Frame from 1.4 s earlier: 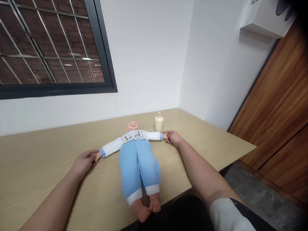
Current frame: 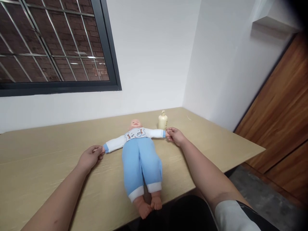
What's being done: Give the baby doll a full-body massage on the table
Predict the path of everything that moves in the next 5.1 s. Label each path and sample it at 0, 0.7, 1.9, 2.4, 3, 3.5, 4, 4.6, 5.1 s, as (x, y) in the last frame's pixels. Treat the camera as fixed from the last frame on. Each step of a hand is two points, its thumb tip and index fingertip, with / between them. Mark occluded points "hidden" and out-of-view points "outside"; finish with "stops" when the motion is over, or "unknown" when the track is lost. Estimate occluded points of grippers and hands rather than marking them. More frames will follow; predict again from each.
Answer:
left hand: (105, 149)/(105, 151) (107, 151)/(105, 152) (125, 149)/(122, 137) (112, 142)/(112, 138) (119, 145)/(118, 140) (113, 143)/(111, 139) (119, 147)/(113, 136) (128, 153)/(121, 137) (93, 141)/(105, 143)
right hand: (166, 131)/(166, 131) (166, 137)/(166, 134) (146, 143)/(143, 133) (156, 131)/(157, 126) (149, 137)/(148, 132) unknown

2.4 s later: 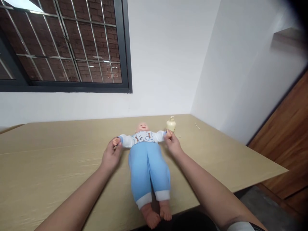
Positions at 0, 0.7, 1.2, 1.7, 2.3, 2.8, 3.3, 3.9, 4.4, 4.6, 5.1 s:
left hand: (122, 143)/(121, 139) (128, 146)/(128, 141) (122, 144)/(120, 139) (128, 148)/(122, 136) (136, 155)/(131, 138) (104, 139)/(114, 142) (138, 156)/(135, 140) (103, 140)/(112, 143) (132, 150)/(131, 140) (135, 152)/(133, 141) (106, 140)/(116, 143)
right hand: (164, 136)/(166, 131) (158, 141)/(157, 136) unknown

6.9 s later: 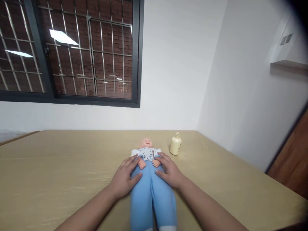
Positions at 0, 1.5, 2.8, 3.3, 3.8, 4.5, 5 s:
left hand: (140, 174)/(140, 157) (118, 154)/(121, 151) (138, 188)/(144, 170) (139, 169)/(140, 166) (141, 174)/(142, 168) (144, 180)/(145, 166) (144, 195)/(152, 175)
right hand: (157, 172)/(155, 157) (170, 155)/(169, 151) (178, 154)/(179, 158) (159, 169)/(159, 154) (157, 172)/(155, 157) (159, 168)/(158, 156) (173, 153)/(173, 150)

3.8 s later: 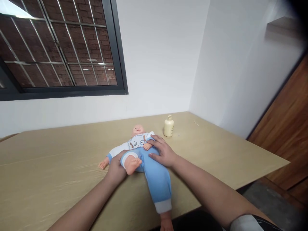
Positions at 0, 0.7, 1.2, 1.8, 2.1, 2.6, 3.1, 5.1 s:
left hand: (135, 160)/(135, 154) (138, 165)/(137, 152) (139, 178)/(145, 159) (136, 167)/(137, 152) (136, 160)/(137, 152) (139, 179)/(146, 160) (137, 171)/(140, 153) (137, 167)/(139, 154)
right hand: (150, 155)/(148, 142) (152, 152)/(150, 141) (165, 135)/(165, 132) (164, 135)/(165, 131) (150, 154)/(148, 141) (168, 134)/(167, 132) (163, 136)/(164, 130) (157, 143)/(159, 130)

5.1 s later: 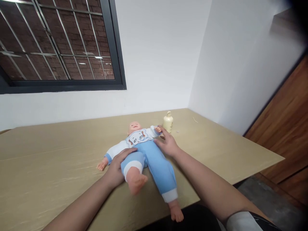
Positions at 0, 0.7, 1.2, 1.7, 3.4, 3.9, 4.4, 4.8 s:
right hand: (156, 140)/(158, 126) (168, 136)/(170, 135) (150, 151)/(149, 132) (164, 133)/(165, 128) unknown

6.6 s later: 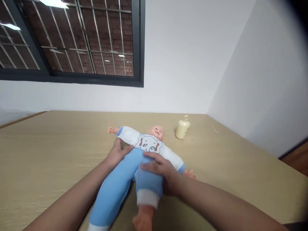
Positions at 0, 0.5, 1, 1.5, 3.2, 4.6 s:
baby doll in blue pants: (140, 157) (143, 159) (142, 159) (145, 157) (149, 157) (149, 158)
left hand: (133, 145)/(127, 136) (137, 148)/(134, 135) (133, 146)/(122, 135) (138, 148)/(135, 134) unknown
right hand: (150, 182)/(141, 168) (149, 174)/(144, 159) (137, 224)/(125, 218) (154, 167)/(147, 158) (155, 165)/(147, 156) (152, 172)/(145, 163)

